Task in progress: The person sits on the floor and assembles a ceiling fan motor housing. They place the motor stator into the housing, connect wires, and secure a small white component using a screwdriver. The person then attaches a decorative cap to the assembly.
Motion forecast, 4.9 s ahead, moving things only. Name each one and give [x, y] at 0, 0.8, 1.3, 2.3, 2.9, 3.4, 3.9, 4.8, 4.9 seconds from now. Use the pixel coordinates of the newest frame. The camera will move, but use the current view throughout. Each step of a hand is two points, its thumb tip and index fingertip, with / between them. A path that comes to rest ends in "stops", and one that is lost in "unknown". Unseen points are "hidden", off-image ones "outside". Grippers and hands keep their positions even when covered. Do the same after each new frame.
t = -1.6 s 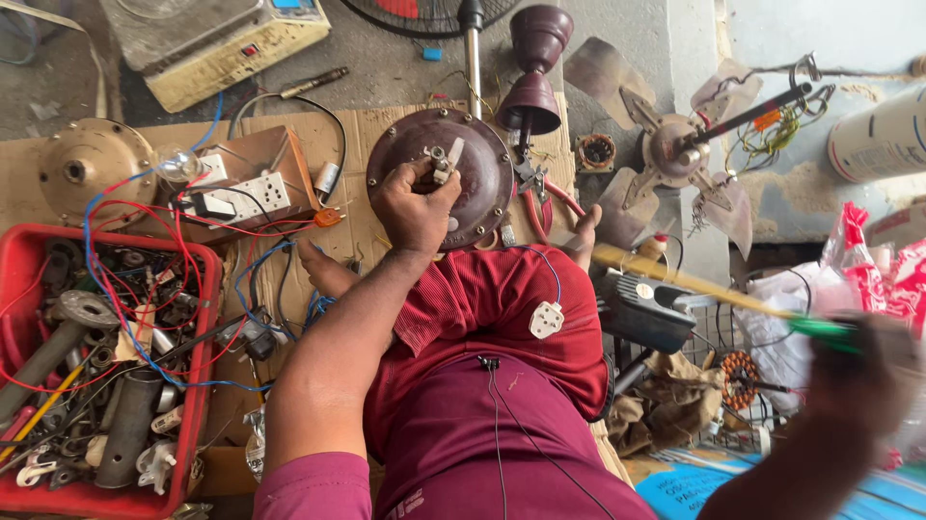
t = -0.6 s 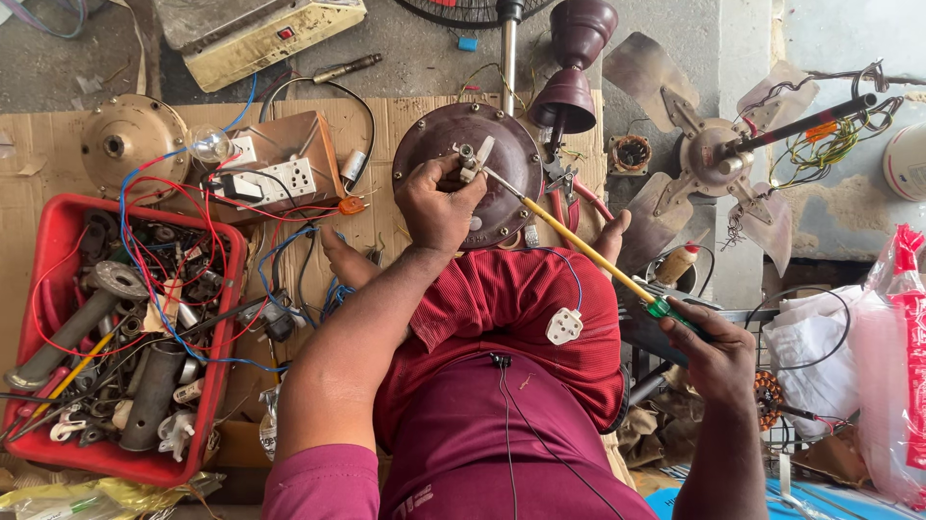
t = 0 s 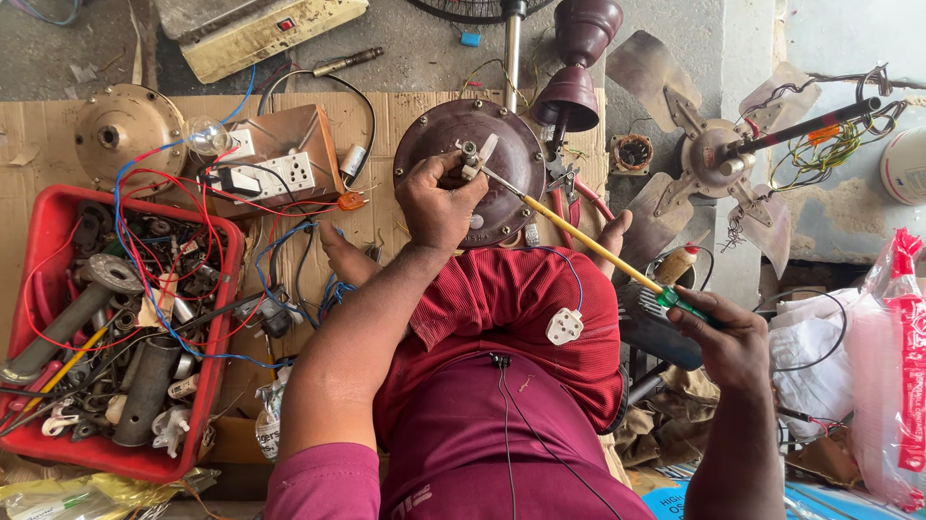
long yellow screwdriver with green handle: [596, 248] [597, 268] [604, 267] [599, 263] [591, 270] [598, 267] [598, 262] [590, 270] [595, 263]
right hand: [676, 317]/[679, 291] [663, 338]/[676, 312] [674, 337]/[689, 311] [666, 332]/[674, 314] [661, 336]/[658, 332] [669, 342]/[675, 323] [667, 325]/[664, 328] [657, 347]/[654, 339] [667, 342]/[677, 323]

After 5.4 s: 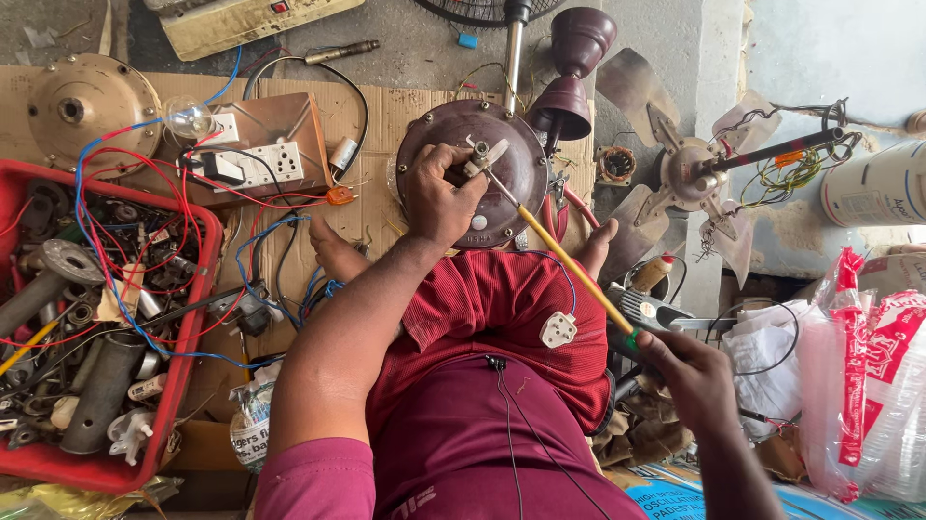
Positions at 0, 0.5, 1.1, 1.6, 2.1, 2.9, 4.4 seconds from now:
long yellow screwdriver with green handle: [577, 273] [581, 283] [581, 282] [574, 281] [583, 273] [583, 272] [521, 387]
round maroon fan motor housing: [472, 173] [470, 173] [469, 173] [469, 175] [472, 174] [471, 172] [481, 208]
left hand: [480, 173]/[469, 161] [479, 172]/[469, 159] [477, 171]/[467, 158] [477, 174]/[467, 163] [478, 172]/[469, 160] [479, 166]/[469, 159] [362, 149]/[337, 140]
right hand: [644, 338]/[636, 340] [649, 342]/[637, 364] [645, 327]/[630, 352] [629, 339]/[623, 340] [639, 346]/[650, 328] [641, 334]/[633, 326] [577, 426]/[574, 405]

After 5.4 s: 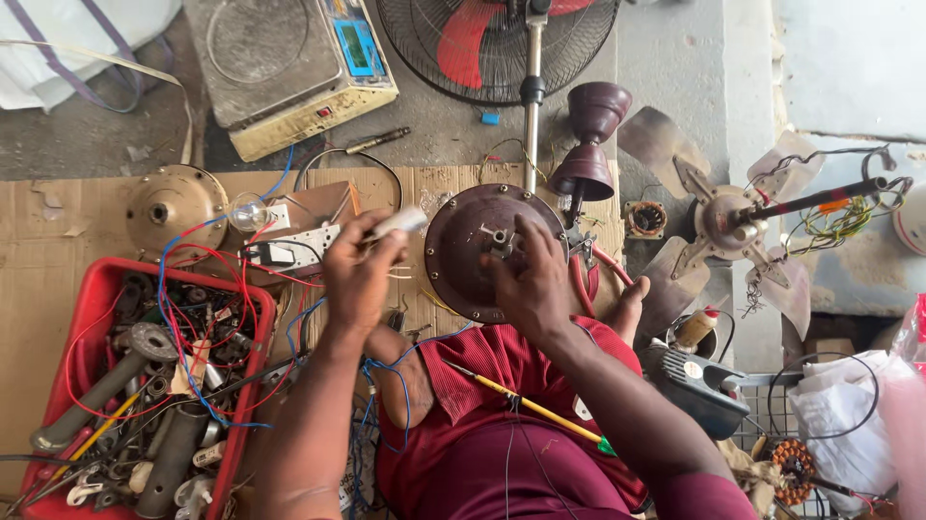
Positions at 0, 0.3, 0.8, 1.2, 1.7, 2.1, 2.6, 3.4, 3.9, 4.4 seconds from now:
round maroon fan motor housing: [495, 251] [493, 245] [494, 244] [493, 244] [488, 241] [586, 212] [717, 91] outside [702, 84] [486, 230]
small white cylindrical capacitor: [401, 222] [453, 222] [477, 220] [479, 222] [475, 217] [592, 203] [715, 30] outside [595, 66] [459, 188]
left hand: [397, 235]/[388, 217] [444, 226]/[438, 206] [478, 230]/[465, 220] [447, 235]/[449, 230] [450, 281]/[450, 265] [509, 280]/[506, 236] [431, 344]/[434, 350] [430, 355]/[432, 346] [416, 364]/[427, 366] [409, 362]/[420, 373]
right hand: [487, 260]/[520, 215] [500, 251]/[506, 225] [505, 241]/[505, 218] [504, 243]/[503, 215] [547, 231]/[531, 224] [637, 276]/[600, 236] [764, 131]/[736, 79] outside [743, 68]/[690, 42] [530, 256]/[519, 250]

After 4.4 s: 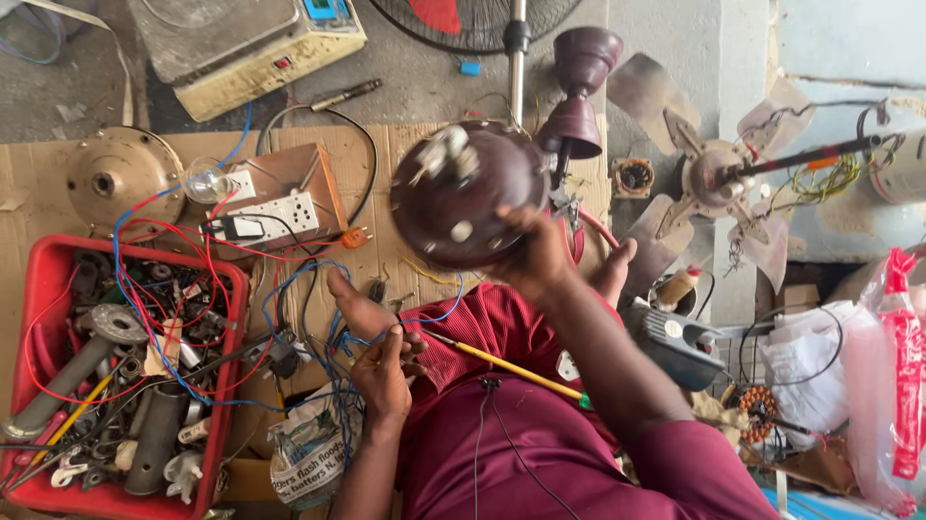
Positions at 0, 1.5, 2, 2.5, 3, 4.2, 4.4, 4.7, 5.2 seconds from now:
round maroon fan motor housing: [469, 194] [468, 220] stops
small white cylindrical capacitor: [438, 150] [461, 191] stops
fan downrod with two maroon canopy cups: [577, 97] [588, 208] [557, 243] [558, 241] [558, 238] [562, 231] stops
left hand: [393, 330]/[405, 340] [568, 294]/[576, 289] [537, 279]/[542, 280] [531, 277]/[530, 286] [530, 277]/[529, 288] [557, 254]/[551, 259] [554, 256]/[555, 256] [554, 261]/[552, 250] [552, 267]/[553, 260]
right hand: [515, 221]/[503, 214] [580, 293]/[571, 291] [557, 283]/[549, 283] [553, 294]/[547, 280] [552, 293]/[544, 276] [578, 281]/[572, 262] [581, 272]/[573, 259] [581, 272]/[573, 260] [577, 285]/[572, 271]

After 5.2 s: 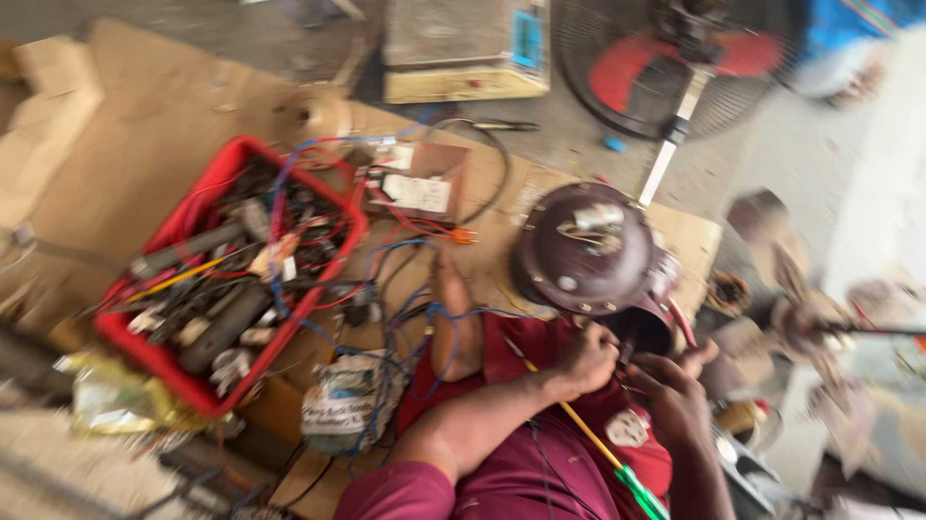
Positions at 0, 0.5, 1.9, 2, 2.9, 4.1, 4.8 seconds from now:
fan downrod with two maroon canopy cups: [648, 311] [641, 317] [773, 127] [749, 133] [672, 177] [686, 173] [686, 172]
left hand: [623, 342]/[625, 337] [603, 334]/[603, 329] [496, 296]/[506, 293] [533, 277]/[544, 263] [590, 235]/[590, 234] [600, 213]/[610, 209] [603, 213]/[613, 212]
right hand: [636, 373]/[634, 359] [631, 389]/[630, 376] [665, 206]/[663, 211] [646, 217]/[643, 214] [629, 234]/[627, 218] [623, 212]/[632, 216] [616, 211]/[623, 223]

